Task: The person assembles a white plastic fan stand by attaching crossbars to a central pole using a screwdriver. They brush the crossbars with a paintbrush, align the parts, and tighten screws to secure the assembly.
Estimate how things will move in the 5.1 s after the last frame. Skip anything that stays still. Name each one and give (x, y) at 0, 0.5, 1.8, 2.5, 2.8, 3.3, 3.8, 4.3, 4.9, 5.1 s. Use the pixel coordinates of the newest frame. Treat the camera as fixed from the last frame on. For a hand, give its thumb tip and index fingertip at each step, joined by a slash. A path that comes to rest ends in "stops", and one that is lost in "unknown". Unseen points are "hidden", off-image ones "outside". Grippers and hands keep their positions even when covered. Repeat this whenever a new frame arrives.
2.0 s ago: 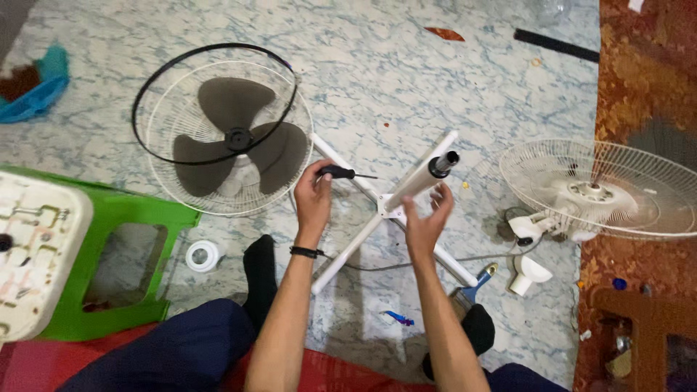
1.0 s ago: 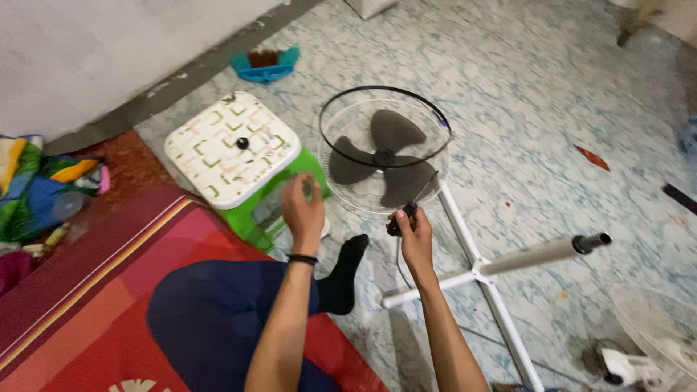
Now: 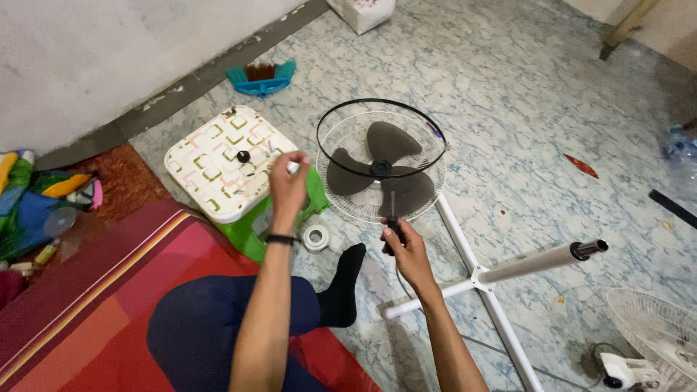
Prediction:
black-handled screwdriver: (392, 225) (485, 270) (576, 337) (594, 357) (597, 366) (597, 364) (598, 365) (599, 363) (613, 361) (588, 338)
small metal screw: (298, 162) (435, 224) (518, 276) (529, 307) (531, 314) (532, 314) (535, 314) (543, 313) (567, 316) (551, 307)
left hand: (310, 157)/(307, 155) (428, 225)/(433, 226) (514, 275)/(515, 275) (529, 306)/(525, 304) (526, 312)/(529, 307) (528, 314)/(530, 306) (533, 313)/(537, 299) (535, 305)/(537, 298) (494, 282)/(497, 278) (487, 288)/(486, 280)
right hand: (387, 230)/(382, 224) (481, 278)/(485, 263) (573, 344)/(577, 330) (593, 366)/(594, 351) (599, 375)/(593, 358) (598, 378)/(596, 362) (598, 379)/(597, 361) (600, 379)/(599, 361) (615, 374)/(619, 363) (589, 347)/(596, 340)

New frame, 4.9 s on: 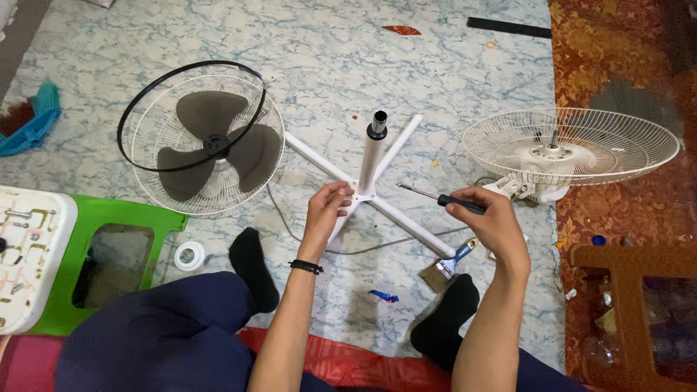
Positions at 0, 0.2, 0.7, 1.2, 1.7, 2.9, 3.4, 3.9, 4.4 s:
black-handled screwdriver: (445, 199) (432, 190) (427, 192) (425, 192) (414, 190) (385, 180) (380, 181) (378, 169) (375, 168)
small metal screw: (401, 185) (397, 183) (394, 182) (394, 181) (386, 184) hidden hidden hidden hidden
left hand: (342, 192)/(347, 185) (349, 198)/(349, 191) (381, 166)/(364, 144) (379, 164)/(370, 150) (380, 168)/(371, 152) stops
right hand: (449, 209)/(452, 197) (434, 197)/(439, 187) (427, 198)/(431, 192) (426, 199)/(431, 192) (414, 195)/(419, 187) (386, 183)/(387, 177) (383, 183)/(381, 179) (373, 175)/(375, 164) (372, 176)/(371, 164)

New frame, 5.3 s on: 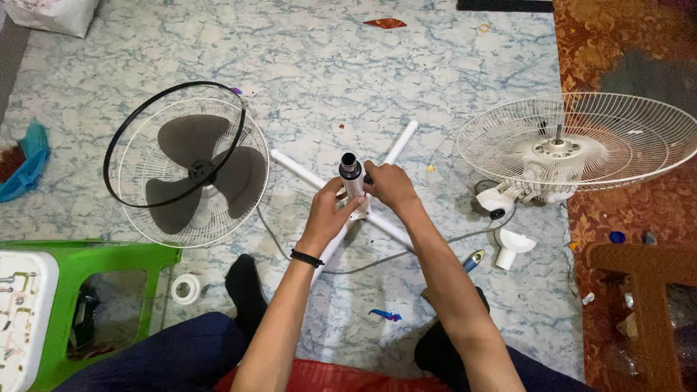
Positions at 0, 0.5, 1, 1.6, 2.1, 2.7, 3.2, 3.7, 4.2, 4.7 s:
black-handled screwdriver: (368, 180) (366, 183) (366, 183) (400, 169) (436, 211) (201, 261) (164, 268) (197, 250) (310, 264) (367, 243)
small metal screw: hidden hidden hidden hidden hidden hidden hidden (78, 255) (278, 235) (328, 226)
left hand: (362, 198)/(356, 181) (360, 199)/(356, 182) (358, 198)/(353, 180) (360, 196)/(351, 175) (329, 214)/(317, 183) (126, 255)/(112, 244) (49, 274)/(37, 269) (76, 255)/(76, 254) (278, 241)/(280, 234) (326, 231)/(330, 224)
right hand: (363, 185)/(371, 175) (363, 188)/(367, 181) (366, 189)/(362, 183) (398, 173)/(406, 163) (445, 207)/(452, 201) (194, 269)/(198, 249) (155, 279)/(159, 257) (189, 251)/(199, 239) (298, 245)/(308, 251) (368, 224)/(368, 230)

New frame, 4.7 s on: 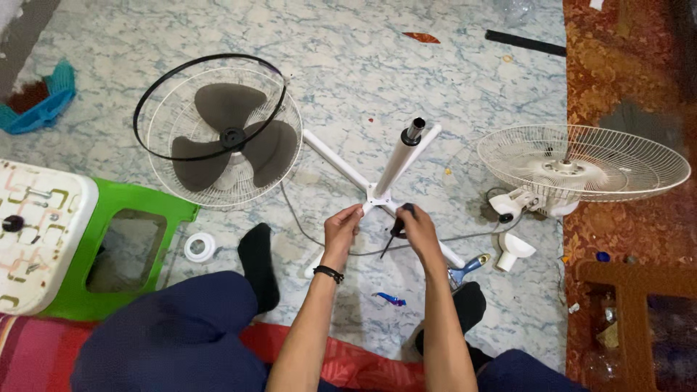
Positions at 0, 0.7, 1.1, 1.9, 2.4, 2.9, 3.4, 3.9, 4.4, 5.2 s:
black-handled screwdriver: (396, 228) (428, 204) (426, 204) (425, 203) (419, 204) (406, 204) (399, 201) (396, 200) (393, 199) (390, 196)
small metal screw: (362, 207) (379, 207) (378, 209) (379, 207) (375, 209) (369, 206) (377, 201) (376, 199) (377, 199) hidden
left hand: (361, 211)/(363, 206) (376, 214)/(378, 205) (375, 214)/(378, 206) (374, 214)/(378, 206) (371, 215)/(375, 208) (367, 215)/(364, 199) (359, 226)/(358, 216) (361, 229)/(360, 219) (362, 229)/(363, 220) (386, 208)/(383, 189)
right hand: (401, 209)/(398, 216) (453, 193)/(443, 193) (448, 195)/(439, 194) (446, 195)/(439, 194) (436, 196)/(434, 192) (413, 201)/(415, 198) (397, 200)/(406, 196) (393, 200)/(402, 196) (385, 200)/(397, 197) (382, 194)/(395, 196)

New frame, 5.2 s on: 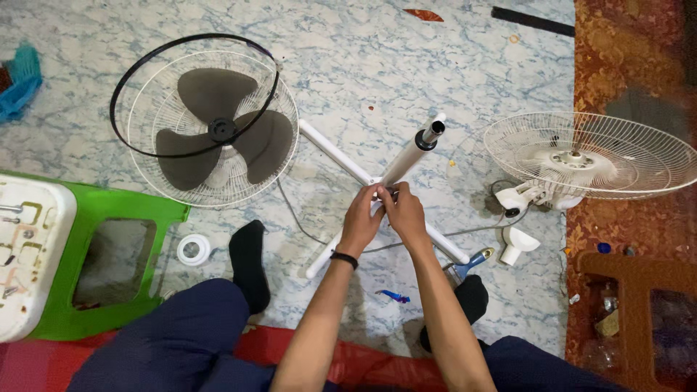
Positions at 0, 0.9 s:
left hand: (384, 206)/(380, 186) (384, 190)/(383, 175)
right hand: (379, 191)/(392, 192) (412, 165)/(426, 141)

